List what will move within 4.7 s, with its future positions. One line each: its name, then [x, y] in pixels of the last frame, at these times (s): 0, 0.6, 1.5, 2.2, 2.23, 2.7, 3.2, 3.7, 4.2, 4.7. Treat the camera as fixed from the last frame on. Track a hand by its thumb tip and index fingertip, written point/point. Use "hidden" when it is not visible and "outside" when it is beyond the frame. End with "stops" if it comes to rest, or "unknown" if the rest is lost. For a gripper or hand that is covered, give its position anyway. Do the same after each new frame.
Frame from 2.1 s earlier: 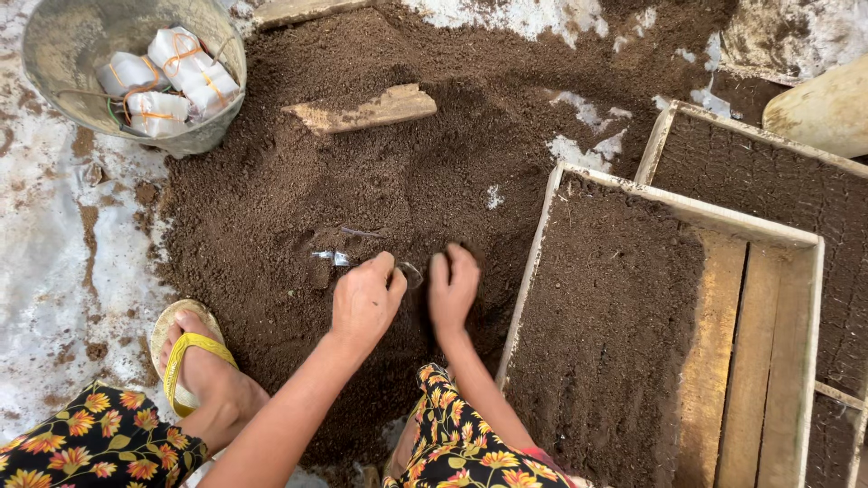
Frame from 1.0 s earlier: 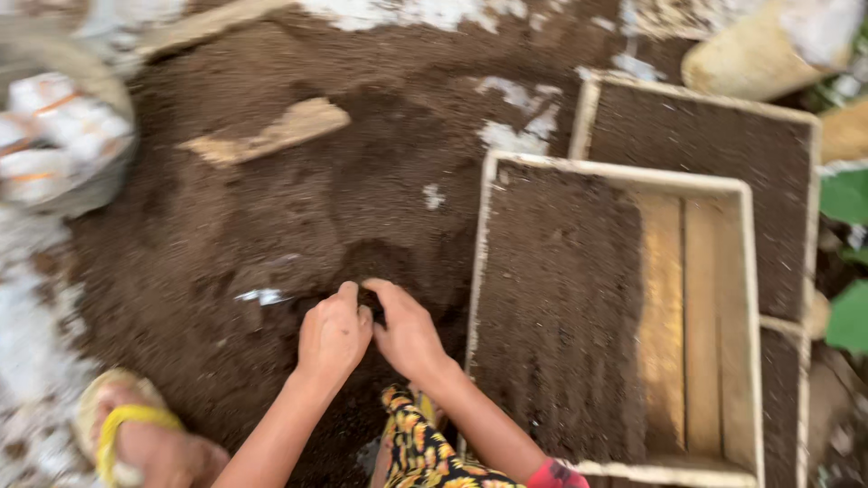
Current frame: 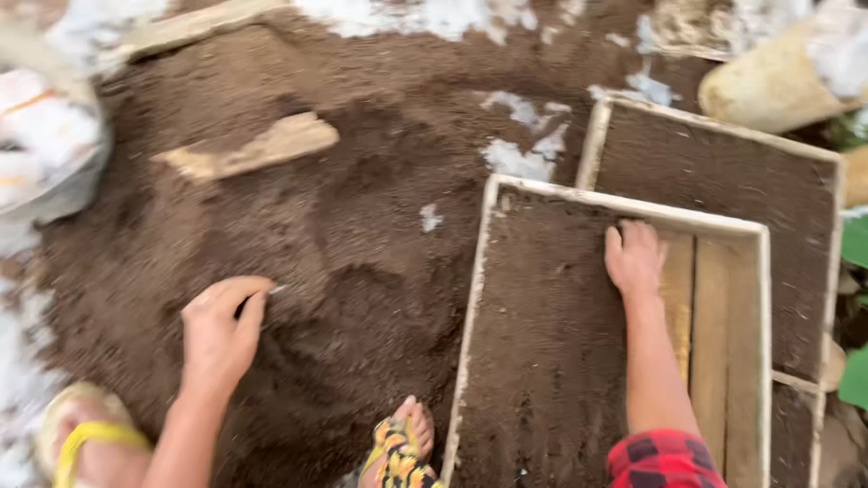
small clear plastic seedling bag: hidden hidden [270, 301] [280, 322] [295, 324] [347, 327] [350, 334] [339, 326] [345, 320] [355, 329]
small stack of flat plastic bags: [273, 290] [260, 285] hidden [226, 323] stops
left hand: [259, 297]/[271, 288] [264, 293]/[252, 259] [249, 314]/[267, 318] [260, 319]/[296, 321] [273, 320]/[306, 322] [355, 348]/[350, 320] [330, 345]/[338, 320] [323, 324]/[318, 327] [335, 330]/[324, 324] [340, 340]/[336, 341]
right hand: [611, 228]/[622, 221] [269, 286]/[278, 283] [294, 319]/[293, 309] [377, 196]/[393, 197] [367, 209]/[385, 207] [422, 247]/[391, 228] [356, 350]/[344, 338] [377, 283]/[374, 284] [372, 299]/[367, 282] [356, 356]/[352, 324]

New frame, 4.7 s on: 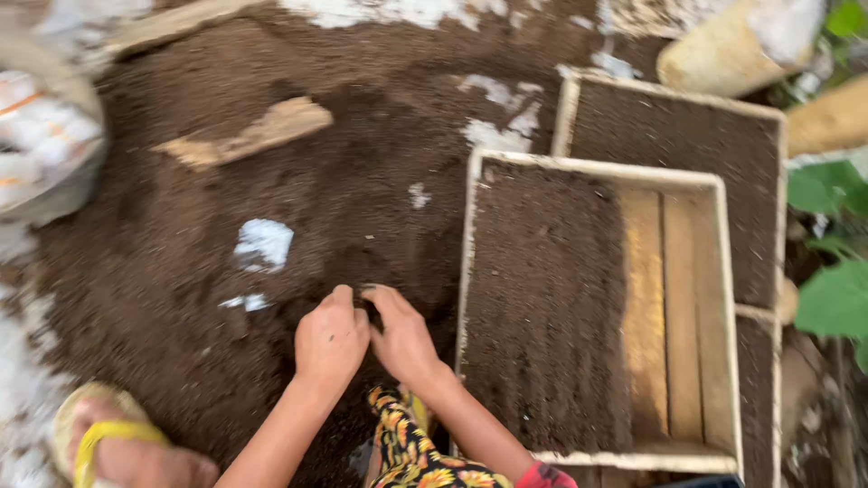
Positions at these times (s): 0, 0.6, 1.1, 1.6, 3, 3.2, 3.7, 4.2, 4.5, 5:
small clear plastic seedling bag: [365, 301] [612, 186] [602, 187] [593, 191] hidden hidden hidden hidden hidden hidden
small clear plastic seedling bag: [263, 244] [250, 247] [220, 270] [243, 260] [312, 311] [324, 322] [329, 316] [340, 322] [340, 307] [317, 300]
left hand: [352, 312]/[347, 314] [246, 258]/[247, 223] [223, 267]/[217, 249] [247, 269]/[239, 268] [314, 302]/[315, 325] [305, 316]/[301, 316] [313, 311]/[331, 315] [344, 345]/[332, 321] [338, 331]/[325, 303] [296, 299]/[292, 310]
right hand: [368, 326]/[362, 295] [621, 188]/[622, 171] [612, 194]/[600, 180] [585, 182]/[586, 193] [334, 329]/[325, 334] [339, 341]/[333, 320] [373, 311]/[395, 295] [406, 244]/[382, 232] [351, 324]/[340, 313] [365, 259]/[366, 250]

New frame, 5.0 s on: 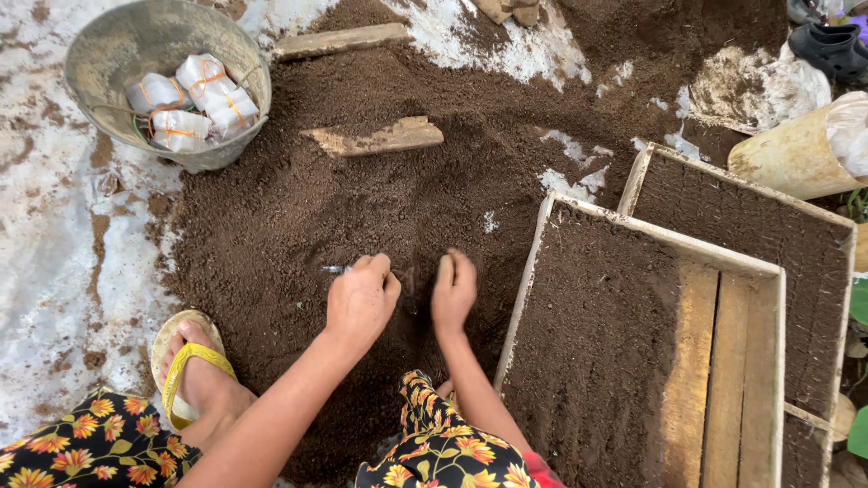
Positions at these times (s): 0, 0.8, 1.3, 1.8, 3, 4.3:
small clear plastic seedling bag: [406, 282] [404, 285] [466, 269] [745, 267] [684, 250] hidden
left hand: [387, 278]/[381, 286] [389, 279]/[387, 289] [457, 276]/[445, 286] [699, 272]/[705, 255] [661, 269]/[674, 259] [596, 305]/[611, 299]
right hand: [446, 261]/[448, 253] [416, 261]/[426, 245] [477, 299]/[471, 276] [748, 276]/[758, 277] [694, 260]/[688, 245] [673, 393]/[667, 382]

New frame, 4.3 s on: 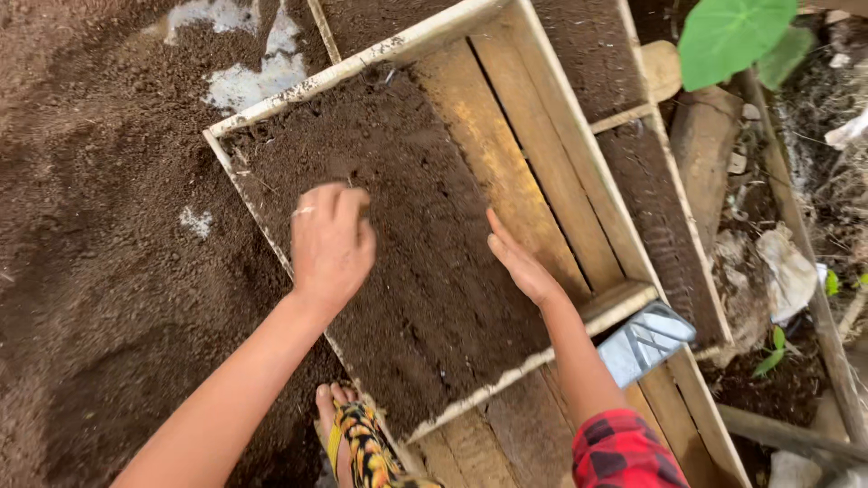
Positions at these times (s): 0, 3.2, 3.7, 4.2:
right hand: [488, 238]/[489, 215] [499, 298]/[538, 293] [502, 284]/[534, 285] [530, 271]/[523, 250]

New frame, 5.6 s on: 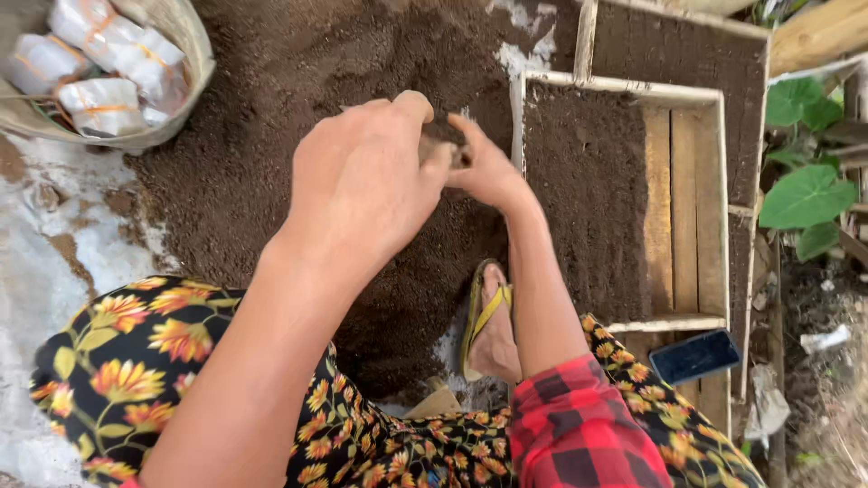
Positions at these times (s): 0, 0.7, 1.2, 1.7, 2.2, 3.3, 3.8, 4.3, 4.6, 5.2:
broken flat wooden scraper board: [441, 146] [502, 194] [488, 273] [509, 213] [502, 206] [434, 128] [405, 56] outside [409, 4] [472, 42]
left hand: [428, 147]/[410, 144] [468, 164]/[442, 151] [473, 200]/[446, 178] [459, 208]/[439, 161] [471, 213]/[447, 182] [421, 226]/[395, 179] [415, 229]/[392, 194] [411, 228]/[384, 193] [402, 232]/[374, 195] [364, 223]/[361, 213]
right hand: [435, 181]/[448, 115] [490, 214]/[516, 207] [470, 292]/[488, 283] [498, 234]/[508, 233] [490, 223]/[500, 225] [462, 147]/[442, 124] [399, 69]/[367, 53] outside [430, 83]/[402, 69] [491, 78]/[483, 60]

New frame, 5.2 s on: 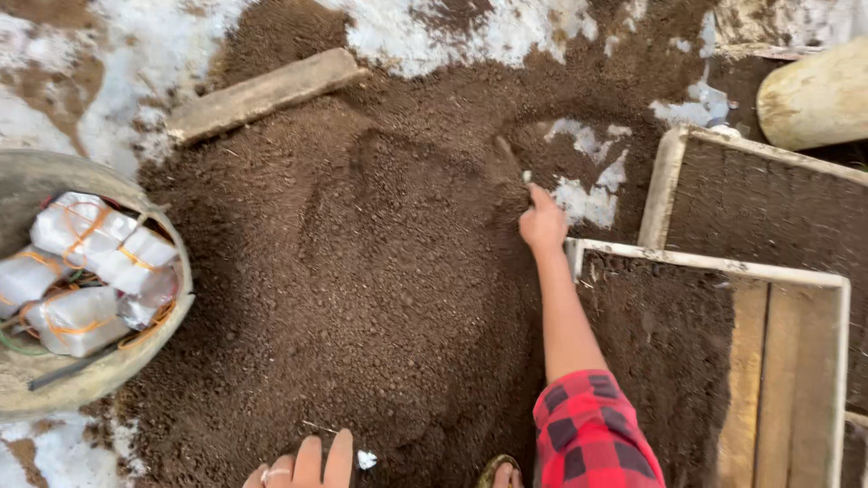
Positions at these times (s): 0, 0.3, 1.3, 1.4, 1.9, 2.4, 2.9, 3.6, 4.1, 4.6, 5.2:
broken flat wooden scraper board: [517, 169] [504, 197] [429, 358] [434, 380] outside stops
small stack of flat plastic bags: [366, 460] [366, 460] [366, 460] [366, 460] [366, 460] [366, 460] [369, 444] [374, 424] [372, 406] [420, 442] [379, 423]
small clear plastic seedling bag: hidden hidden hidden hidden hidden hidden hidden hidden hidden [428, 456] [456, 433]
left hand: [349, 450]/[349, 430] outside/[364, 442] outside outside/[439, 473] outside outside [370, 406]/[374, 384] [362, 434]/[365, 400] [373, 406]/[373, 389] [422, 459]/[405, 440] [380, 427]/[366, 425]
right hand: [533, 215]/[527, 193] [490, 291]/[460, 269] [451, 394]/[455, 362] [439, 412]/[455, 366] outside [413, 480]/[421, 452] [393, 422]/[399, 375] [402, 422]/[394, 398] [392, 402]/[404, 401] [425, 456]/[440, 447] [469, 440]/[485, 433]

